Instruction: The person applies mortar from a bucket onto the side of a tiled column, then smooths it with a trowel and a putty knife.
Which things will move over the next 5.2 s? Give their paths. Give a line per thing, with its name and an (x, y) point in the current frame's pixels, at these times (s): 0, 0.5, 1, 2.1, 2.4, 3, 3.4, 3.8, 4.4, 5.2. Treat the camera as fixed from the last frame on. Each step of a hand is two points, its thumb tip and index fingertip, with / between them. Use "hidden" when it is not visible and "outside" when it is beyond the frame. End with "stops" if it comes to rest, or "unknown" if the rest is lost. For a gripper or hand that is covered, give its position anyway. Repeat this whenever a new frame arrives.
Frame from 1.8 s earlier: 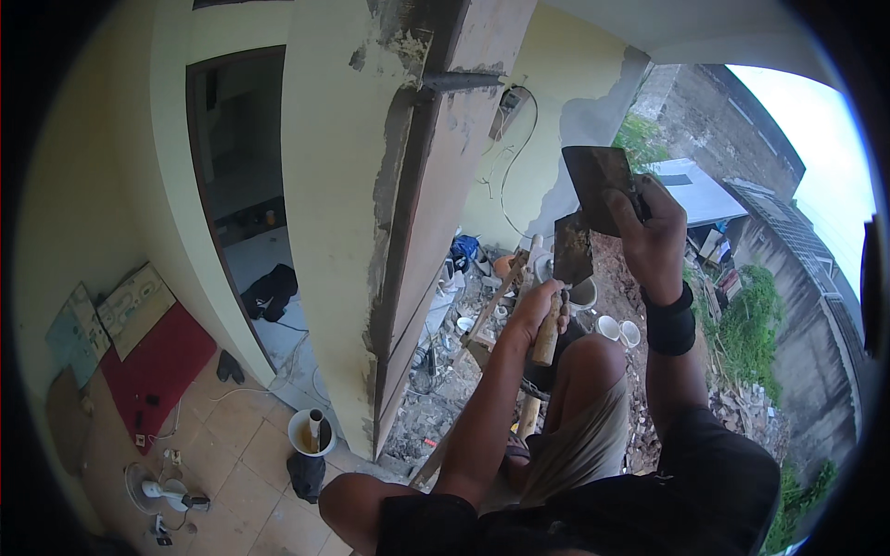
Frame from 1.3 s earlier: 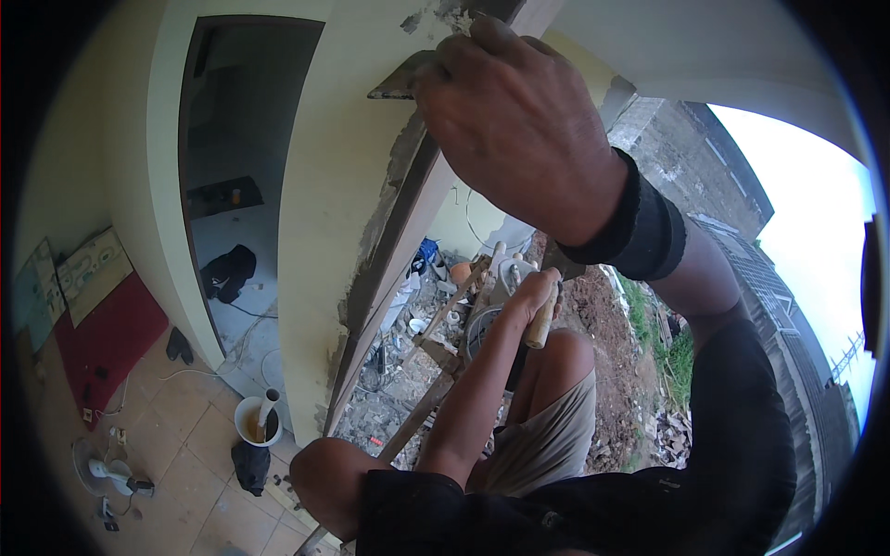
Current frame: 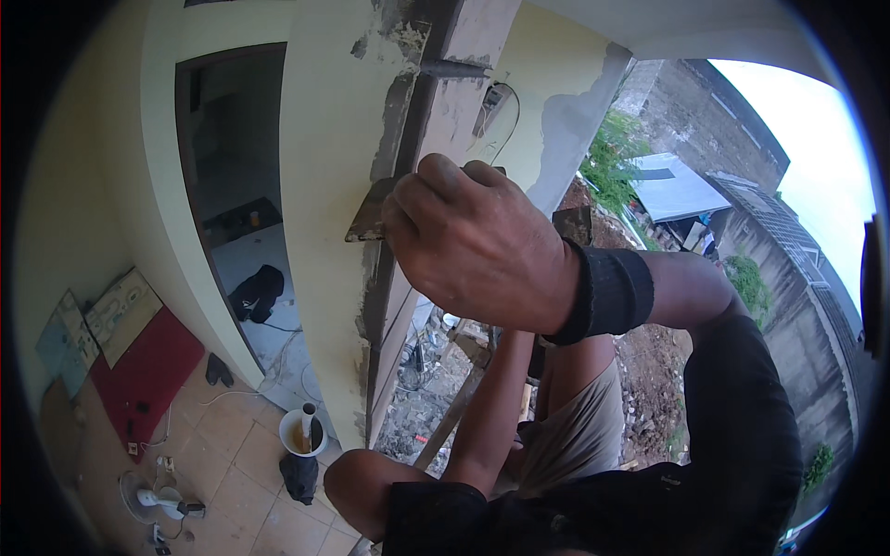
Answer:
square trowel with wooden handle: (572, 228) (535, 249) (490, 270) (471, 278) (478, 263) (501, 256) (508, 252) (499, 207) (488, 215) (553, 270)
flat rectangular putty knife: (375, 211) (585, 219) (515, 236) (539, 252) (544, 255) (566, 199) (497, 104) (571, 163) (556, 151) (490, 64)
left hand: (566, 253)/(570, 266) (520, 275)/(522, 291) (478, 268)/(483, 284) (468, 290)/(467, 313) (478, 277)/(479, 296) (526, 260)/(536, 276) (539, 247)/(552, 266) (553, 215)/(559, 230) (546, 236)/(538, 244) (556, 273)/(545, 276)
right hand: (422, 236)/(418, 207) (600, 236)/(595, 219) (529, 253)/(523, 235) unknown

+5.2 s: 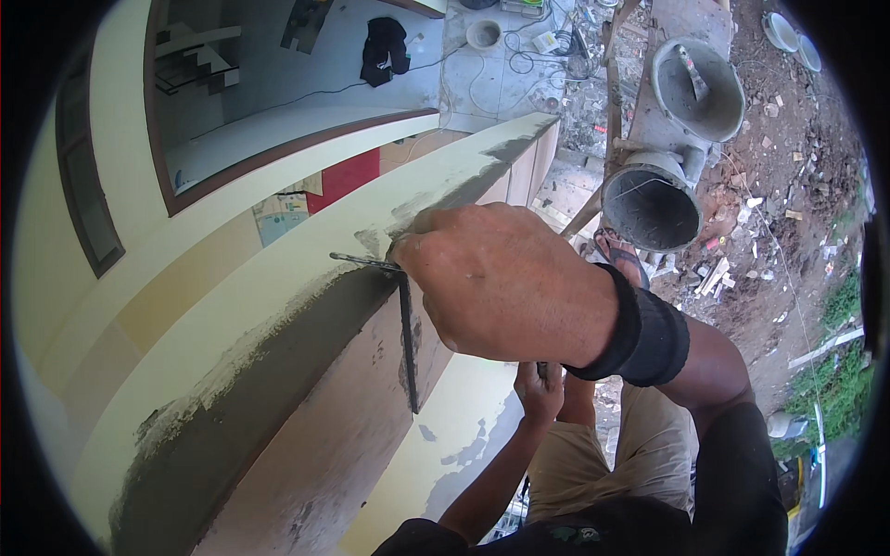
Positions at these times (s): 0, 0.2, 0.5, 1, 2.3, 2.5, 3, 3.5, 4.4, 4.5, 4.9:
square trowel with wooden handle: (542, 368) (537, 361) (528, 350) (543, 377) (530, 320) (529, 322) (530, 323) (537, 324) (538, 326) (537, 326) (526, 325)
flat rectangular putty knife: (373, 261) (357, 288) (365, 252) (352, 277) (423, 312) (437, 328) (429, 318) (470, 220) (439, 234) (448, 207) (443, 314)
left hand: (555, 356)/(547, 356) (557, 357)/(548, 354) (553, 354)/(544, 361) (560, 356)/(547, 347) (555, 366)/(551, 374) (553, 368)/(549, 376) (556, 369)/(550, 377) (561, 369)/(553, 377) (564, 370)/(557, 379) (562, 371)/(556, 381) (551, 371)/(547, 378)
right hand: (442, 286)/(443, 272) (441, 303)/(426, 288) (443, 261)/(430, 250) (432, 296)/(417, 284) (449, 332)/(449, 328) (457, 352)/(461, 349) (448, 343)/(458, 340) (471, 220)/(451, 197) (425, 220)/(436, 196) (437, 202)/(451, 179) (464, 331)/(465, 305)

